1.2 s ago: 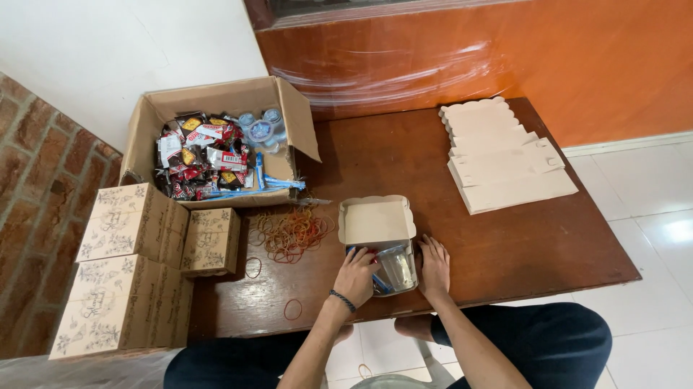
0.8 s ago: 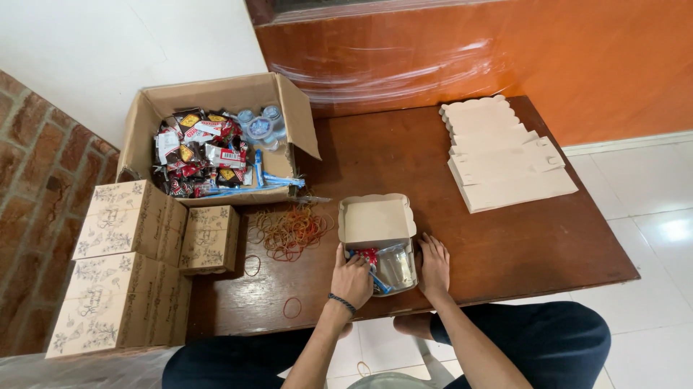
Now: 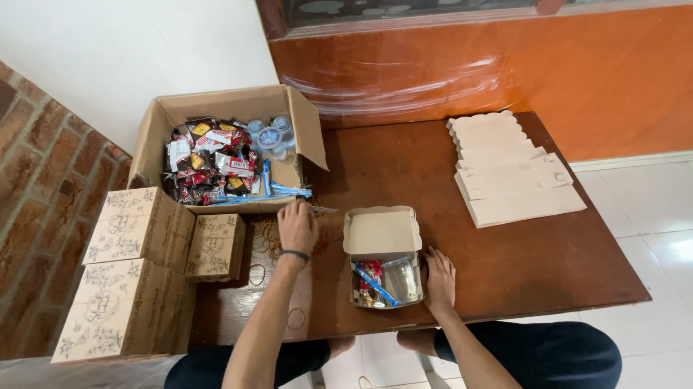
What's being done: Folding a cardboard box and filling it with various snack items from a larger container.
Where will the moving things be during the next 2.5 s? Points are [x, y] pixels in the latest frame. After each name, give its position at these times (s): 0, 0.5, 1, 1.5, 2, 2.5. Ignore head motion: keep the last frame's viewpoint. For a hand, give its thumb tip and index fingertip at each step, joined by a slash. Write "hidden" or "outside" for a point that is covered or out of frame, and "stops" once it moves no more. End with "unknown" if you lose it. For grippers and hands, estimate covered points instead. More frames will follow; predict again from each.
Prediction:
blue stick snack packet: [291, 191] [291, 191] [291, 187] [289, 189] [291, 187] [307, 187]
left hand: [313, 219]/[311, 210] [312, 202]/[298, 189] [294, 196]/[298, 196] [295, 196]/[299, 189] [298, 196]/[299, 199] [311, 192]/[312, 190]

